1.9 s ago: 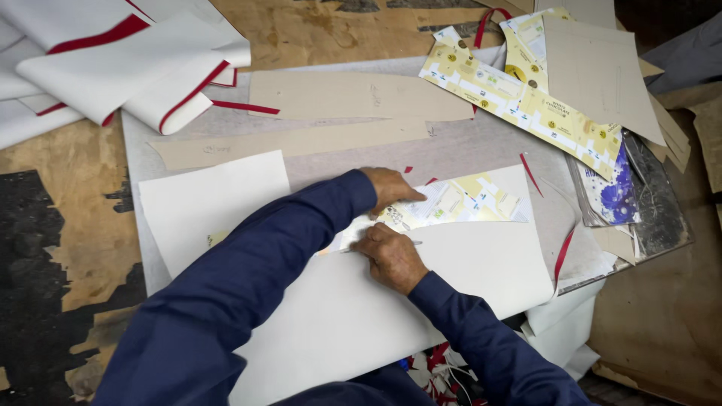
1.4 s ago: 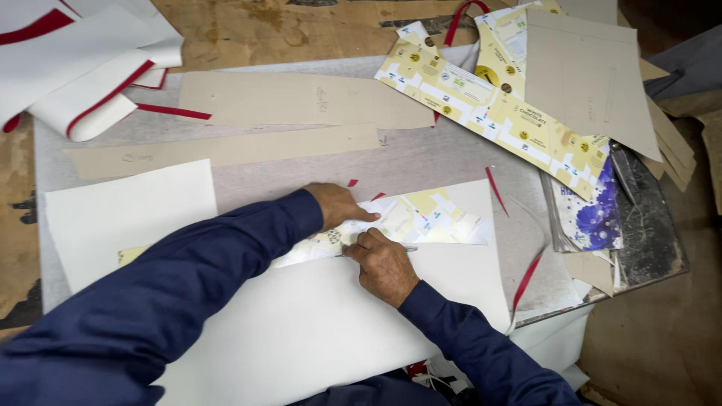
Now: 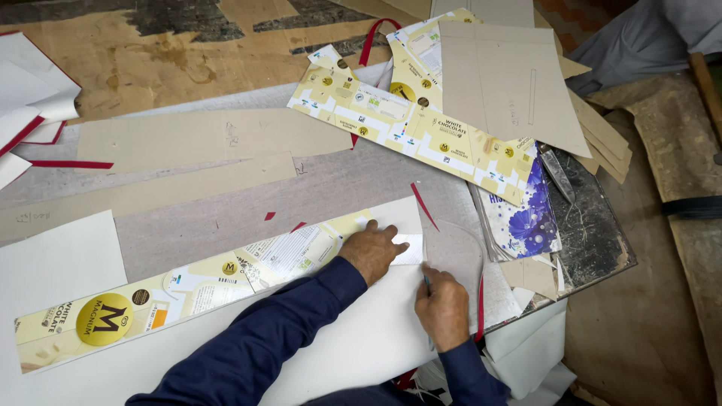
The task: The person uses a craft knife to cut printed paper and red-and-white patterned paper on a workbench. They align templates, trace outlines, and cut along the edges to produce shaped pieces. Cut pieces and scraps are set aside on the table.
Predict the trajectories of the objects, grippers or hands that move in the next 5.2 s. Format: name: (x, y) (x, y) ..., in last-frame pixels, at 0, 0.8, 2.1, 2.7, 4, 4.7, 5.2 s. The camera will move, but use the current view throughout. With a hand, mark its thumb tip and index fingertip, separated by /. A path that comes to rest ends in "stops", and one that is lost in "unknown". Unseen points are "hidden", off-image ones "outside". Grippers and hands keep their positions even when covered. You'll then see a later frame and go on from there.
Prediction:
craft knife: (428, 282) (377, 221) (366, 222) (349, 216) (331, 217) (484, 159) outside
long printed template with brown back: (226, 282) (210, 289) (246, 266) (190, 297) (434, 117) stops
large white sheet: (192, 344) (192, 344) (192, 344) (192, 344) (192, 344) (243, 376) (172, 393)
long red strip with white back: hidden hidden hidden (266, 264) (261, 260) (365, 225) outside
left hand: (382, 255)/(404, 248) (375, 262)/(362, 227) (231, 296)/(227, 235) (183, 297)/(194, 281) (289, 304)/(256, 278) (150, 317)/(103, 286) (51, 307)/outside
right hand: (424, 281)/(425, 262) (381, 224)/(377, 214) (365, 260)/(351, 199) (351, 221)/(340, 208) (323, 241)/(327, 215) (444, 175)/(458, 165) (240, 384)/(216, 382)

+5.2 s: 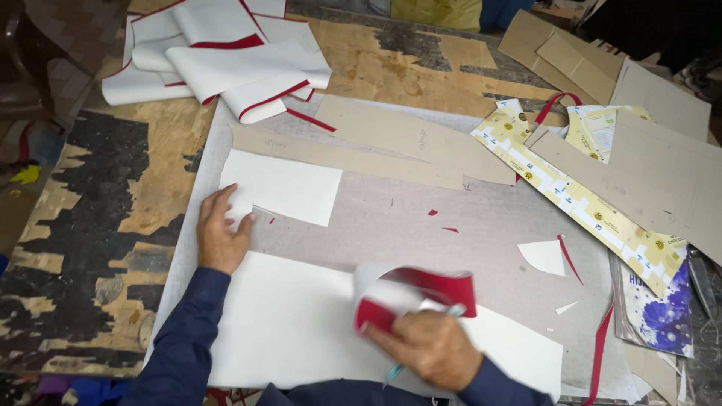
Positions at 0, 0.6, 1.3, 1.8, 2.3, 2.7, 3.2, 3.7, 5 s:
craft knife: (397, 369) (532, 346) (490, 273) (484, 238) (541, 310) (568, 295) (569, 285) (584, 292) (576, 284)
large white sheet: (322, 321) (316, 328) (387, 326) stops
long red strip with white back: (395, 291) (399, 286) (399, 286) (395, 269) (380, 299) (405, 271) (421, 260) (426, 255) (401, 259)
left hand: (253, 217)/(236, 183) (249, 257)/(233, 254) (317, 247)/(263, 226) (333, 286)/(341, 275) (295, 291)/(293, 289) (275, 266)/(273, 262) (260, 256)/(258, 237) (266, 244)/(262, 218) (245, 238)/(242, 230)
right hand: (394, 337)/(375, 326) (504, 347)/(520, 345) (458, 268)/(479, 243) (458, 233)/(461, 230) (511, 309)/(512, 305) (532, 285)/(545, 276) (551, 288)/(565, 275) (550, 287)/(562, 286) (550, 282)/(556, 279)

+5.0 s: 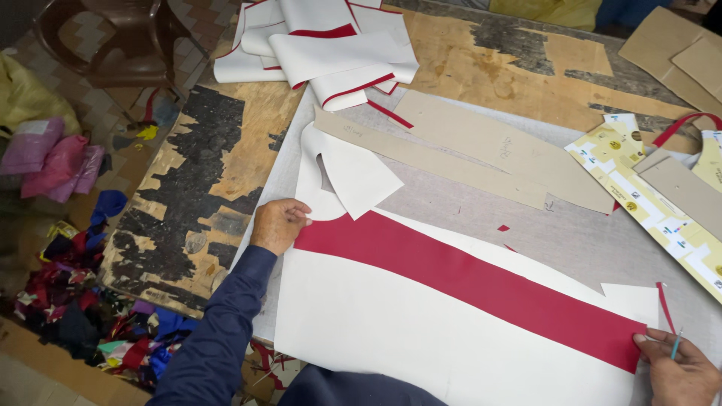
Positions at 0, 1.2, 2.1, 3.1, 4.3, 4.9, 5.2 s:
craft knife: (676, 346) (676, 348) (679, 343) (682, 342) (678, 344) (680, 338) (690, 348)
long red strip with white back: (468, 276) (448, 268) (470, 271) (467, 272) (464, 279) stops
curled white offcut with red underside: hidden hidden (359, 175) (288, 153) (300, 159) stops
left hand: (311, 220)/(310, 212) (302, 223)/(295, 216) (364, 201)/(375, 178) (325, 173)/(330, 170) (300, 219)/(295, 219) (300, 217)/(292, 215) (362, 265)/(358, 238)
right hand: (640, 335)/(649, 333) (643, 347)/(646, 330) (632, 326)/(642, 325) (627, 308)/(641, 307) (615, 307)/(633, 307) (628, 326)/(645, 318) (636, 332)/(653, 332)

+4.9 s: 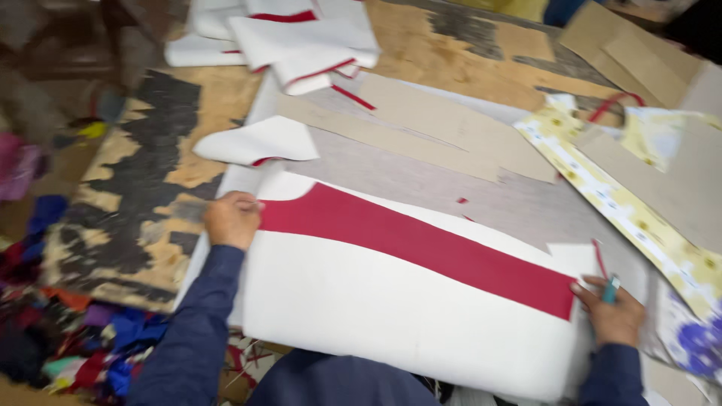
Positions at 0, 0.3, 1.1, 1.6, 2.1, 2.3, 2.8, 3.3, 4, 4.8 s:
craft knife: (611, 290) (620, 297) (597, 291) (598, 277) (610, 280) (610, 279) (450, 205) (340, 194) (425, 224) (509, 259)
long red strip with white back: (423, 239) (412, 243) (407, 241) (402, 239) (413, 241) (423, 240) (416, 241) stops
left hand: (264, 201)/(256, 199) (329, 246)/(324, 220) (326, 245)/(320, 221) (328, 242)/(319, 218) (331, 239)/(323, 211) (335, 238)/(325, 207) (349, 226)/(324, 195) (344, 235)/(329, 202) (350, 234)/(323, 197) (451, 274)/(429, 227)
right hand: (570, 285)/(583, 276) (577, 289)/(590, 288) (574, 289)/(579, 287) (579, 275)/(579, 278) (580, 272)/(585, 274) (579, 271)/(584, 271) (451, 213)/(448, 196) (341, 195)/(335, 188) (416, 222)/(409, 216) (502, 255)/(492, 248)

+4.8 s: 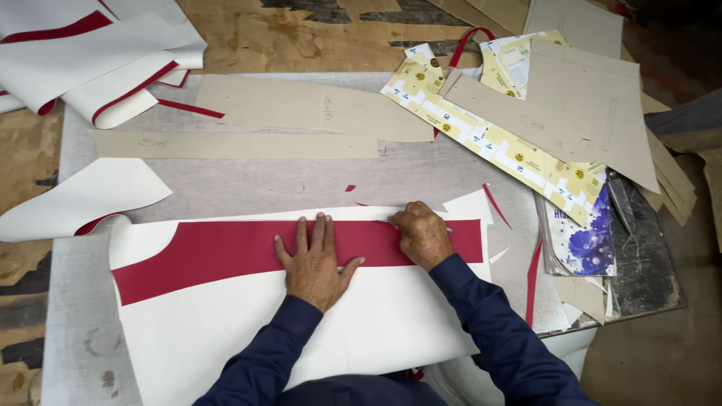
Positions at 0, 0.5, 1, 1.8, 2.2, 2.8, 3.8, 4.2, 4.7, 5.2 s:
craft knife: (412, 224) (504, 222) (485, 238) (502, 248) (474, 247) (213, 301) (250, 276) (327, 269) (418, 271) (525, 268)
left hand: (362, 260)/(327, 220) (358, 262)/(321, 220) (461, 257)/(468, 227) (460, 260)/(470, 224) (416, 260)/(428, 239) (116, 294)/(131, 281) (149, 265)/(206, 260) (255, 249)/(281, 249) (298, 241)/(346, 242) (289, 247)/(343, 238)
right hand: (405, 223)/(393, 219) (508, 222)/(503, 220) (480, 244)/(484, 226) (510, 262)/(499, 248) (486, 257)/(476, 241) (222, 308)/(212, 297) (242, 290)/(215, 278) (310, 273)/(293, 268) (406, 273)/(389, 267) (530, 273)/(518, 263)

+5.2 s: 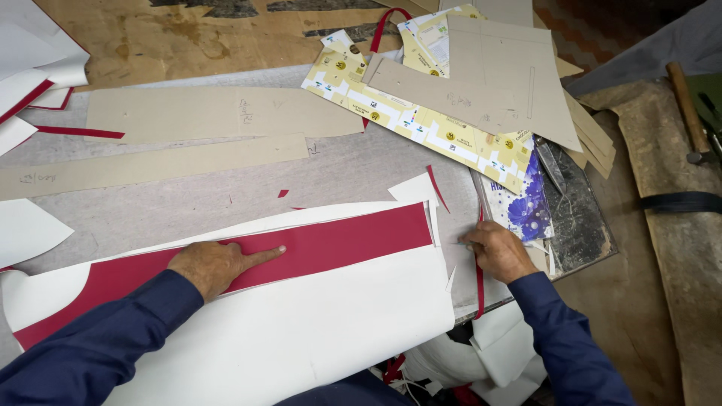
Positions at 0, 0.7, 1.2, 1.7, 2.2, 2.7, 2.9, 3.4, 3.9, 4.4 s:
craft knife: (469, 242) (450, 225) (194, 224) (17, 309) (17, 312) outside (38, 303) (78, 299) (115, 247) (133, 169)
large white sheet: (271, 327) (271, 327) (201, 357) (93, 392) stops
long red strip with white back: (271, 254) (263, 251) (189, 273) stops
left hand: (225, 265)/(284, 245) (198, 308)/(225, 283) (132, 344)/(97, 327) (137, 344)/(102, 330) (137, 347)/(103, 333) (129, 349)/(104, 332) (132, 348)/(104, 330) (144, 343)/(98, 327) (144, 341)/(97, 319) (131, 340)/(87, 320)
right hand: (475, 247)/(462, 239) (423, 233)/(435, 224) (207, 228)/(181, 220) (52, 326)/(33, 347) (52, 337)/(39, 343) (10, 289)/outside (44, 306)/(25, 307) (55, 313)/(41, 314) (111, 266)/(95, 274) (134, 204)/(116, 208)

